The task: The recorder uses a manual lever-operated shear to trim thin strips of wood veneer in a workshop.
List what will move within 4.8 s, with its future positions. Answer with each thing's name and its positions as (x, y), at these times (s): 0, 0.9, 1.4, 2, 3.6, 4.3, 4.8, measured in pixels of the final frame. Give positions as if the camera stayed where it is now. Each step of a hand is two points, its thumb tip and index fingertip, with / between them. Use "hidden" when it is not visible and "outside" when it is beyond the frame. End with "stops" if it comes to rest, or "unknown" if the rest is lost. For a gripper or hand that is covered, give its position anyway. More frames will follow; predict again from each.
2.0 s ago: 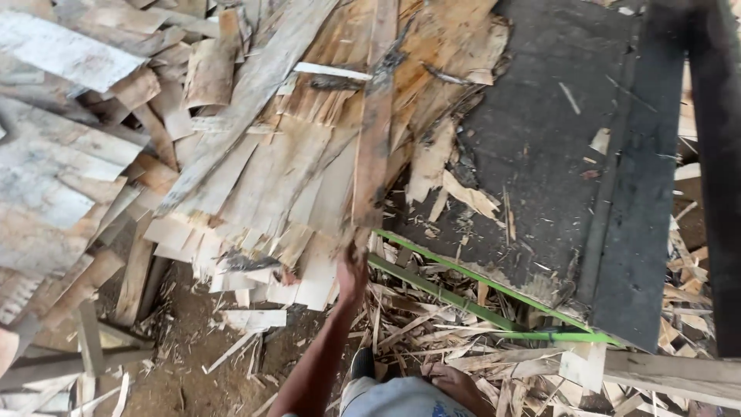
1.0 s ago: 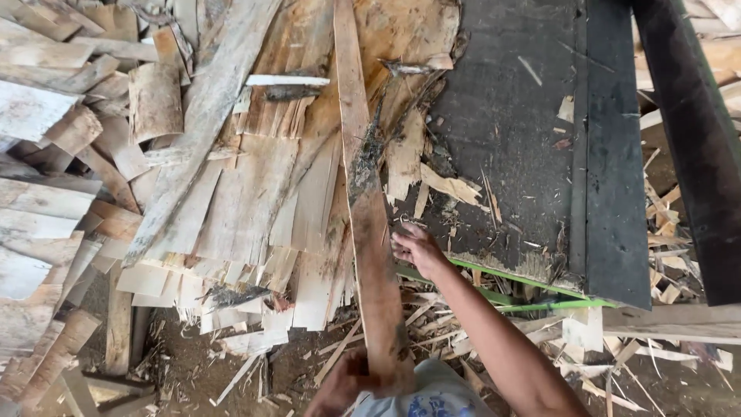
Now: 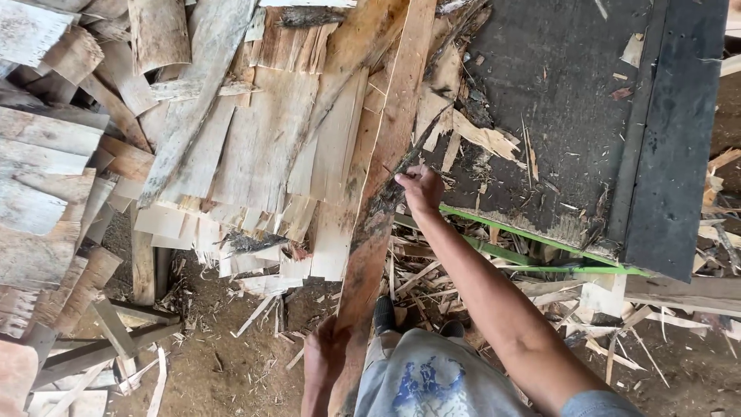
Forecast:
long reddish-brown veneer strip with dark stain: (380, 197) (345, 111) (356, 71) (379, 54) (374, 8) (246, 68) (246, 81)
white veneer offcut with dark bark piece: (309, 9) (309, 9) (309, 9) (309, 9) (309, 9) (309, 9) (292, 20)
ragged bark and veneer scrap: (456, 1) (456, 1) (456, 1) (514, 77) hidden hidden hidden
left hand: (348, 328)/(347, 326) (347, 226)/(352, 229) (358, 196)/(357, 190) (387, 150)/(381, 149) (384, 127)/(375, 119) (277, 178)/(257, 166) (266, 190)/(253, 183)
right hand: (398, 175)/(407, 174) outside (487, 30)/outside (477, 90)/(469, 87) unknown

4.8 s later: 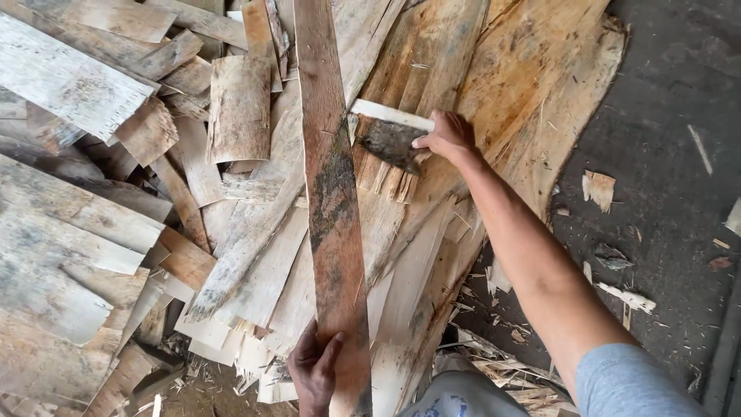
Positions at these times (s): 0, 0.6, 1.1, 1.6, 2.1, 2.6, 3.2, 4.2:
long reddish-brown veneer strip with dark stain: (332, 197) (360, 190) (556, 256) outside (731, 311) outside outside outside
white veneer offcut with dark bark piece: (391, 127) (450, 236) outside hidden hidden hidden hidden hidden
left hand: (337, 337)/(322, 318) (350, 344)/(336, 317) (506, 377)/(493, 346) (666, 366)/(656, 329) outside/(602, 381) outside outside outside
right hand: (414, 147)/(432, 134) (490, 272)/(496, 264) outside outside outside outside outside outside

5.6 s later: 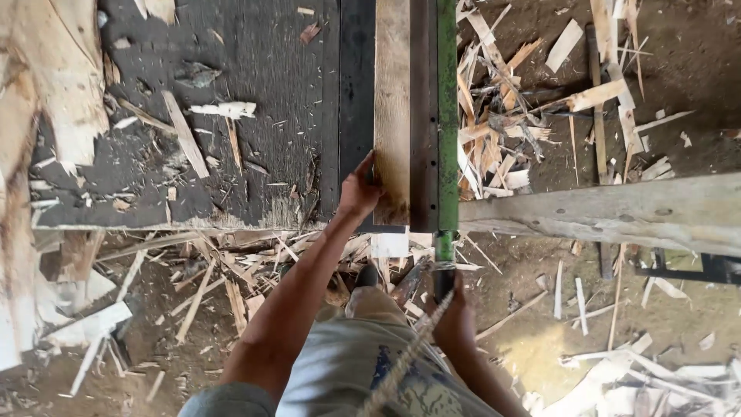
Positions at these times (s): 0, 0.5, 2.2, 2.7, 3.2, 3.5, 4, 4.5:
long reddish-brown veneer strip with dark stain: (393, 104) (366, 96) (307, 114) (65, 204) outside hidden outside outside
left hand: (377, 182)/(371, 152) (350, 216)/(340, 183) (318, 174)/(318, 154) (169, 252)/(160, 235) outside outside (128, 373)/(142, 349) (150, 372)/(162, 352)
right hand: (431, 299)/(454, 268) (423, 306)/(434, 280) unknown

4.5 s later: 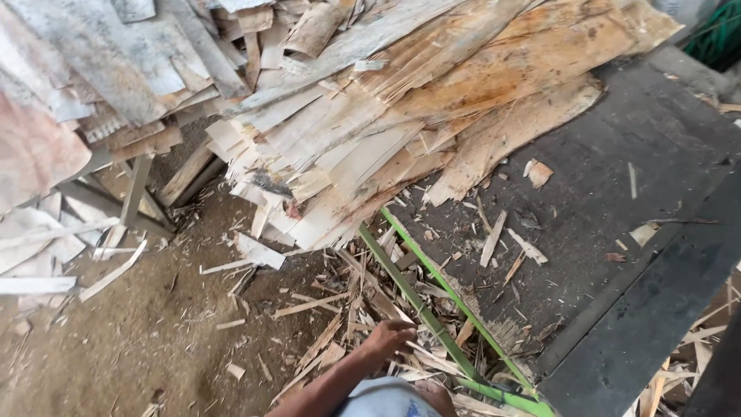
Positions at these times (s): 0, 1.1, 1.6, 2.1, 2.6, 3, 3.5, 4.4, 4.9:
long pale grey split veneer strip: (347, 49) (347, 49) (375, 23) (363, 20) (359, 32) (385, 25) (388, 31) (448, 41) (418, 7)
short curved veneer sheet: (315, 28) (315, 28) (315, 28) (315, 28) (315, 28) (315, 28) (315, 28) (405, 69) (419, 50)
small rough pale veneer scrap: hidden (311, 53) (311, 53) (316, 44) (317, 80) (307, 76) (314, 75) (417, 124) hidden
left hand: (410, 330)/(413, 326) (271, 88)/(269, 80) (282, 85)/(266, 88) (270, 76)/(267, 81) (270, 92)/(272, 88) (288, 82)/(279, 83) (295, 77)/(287, 81) (383, 97)/(392, 114) (387, 107)/(391, 108)
right hand: (411, 387)/(413, 386) (319, 132)/(323, 132) (313, 126)/(317, 128) (315, 84)/(324, 91) (323, 76)/(333, 74) (313, 88)/(330, 93) (312, 77)/(335, 88) (419, 132)/(438, 125) (389, 107)/(416, 111)

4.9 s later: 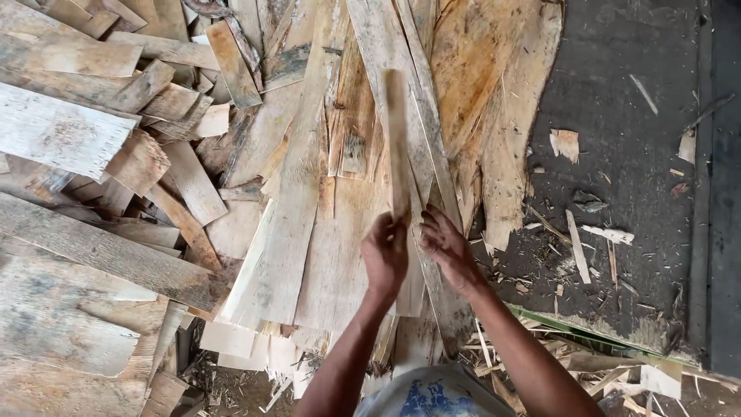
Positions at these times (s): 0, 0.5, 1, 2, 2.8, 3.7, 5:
long pale grey split veneer strip: (415, 116) (415, 116) (415, 116) (386, 109) (616, 254) outside outside
short curved veneer sheet: (397, 145) (342, 239) outside hidden hidden hidden hidden
left hand: (402, 225)/(402, 219) (353, 270)/(360, 276) (267, 312)/(255, 296) (304, 243)/(261, 227) (574, 265)/(553, 252) (679, 290)/(677, 282) (720, 376)/(705, 363)
right hand: (423, 239)/(430, 203) (389, 272)/(380, 258) (155, 223)/(158, 197) (433, 244)/(446, 198) (627, 393)/(624, 346) (644, 347)/(654, 321) (705, 383)/(699, 381)

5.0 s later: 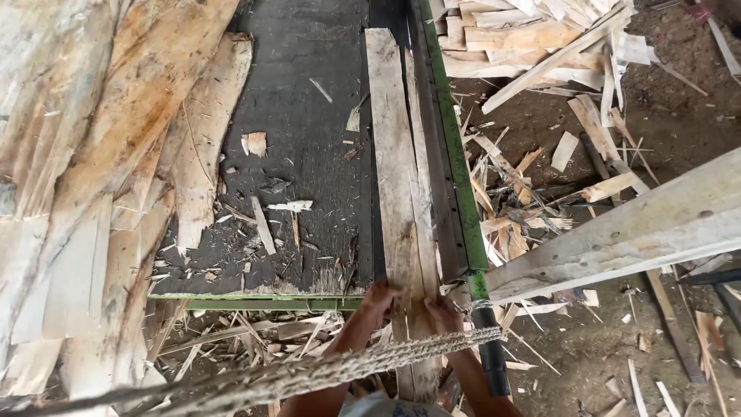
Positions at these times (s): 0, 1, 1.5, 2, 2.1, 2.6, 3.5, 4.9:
long pale grey split veneer strip: (402, 191) (396, 165) (393, 170) (390, 172) (389, 167) (380, 169) stops
green shear blade lever with black handle: (454, 162) (444, 153) (437, 160) (434, 168) (432, 173) (440, 176) (447, 177) (441, 167)
left hand: (405, 288)/(403, 281) (398, 279)/(382, 252) (402, 265)/(384, 242) (404, 257)/(388, 241) (405, 253)/(394, 241) (386, 251)/(383, 240) (347, 242)/(350, 247) (391, 287)/(388, 282)
right hand: (428, 300)/(432, 300) (450, 317)/(478, 266) (453, 309)/(475, 265) (452, 316)/(462, 282) (454, 325)/(459, 287) (468, 338)/(480, 289) (469, 331)/(474, 306) (469, 333)/(479, 293)

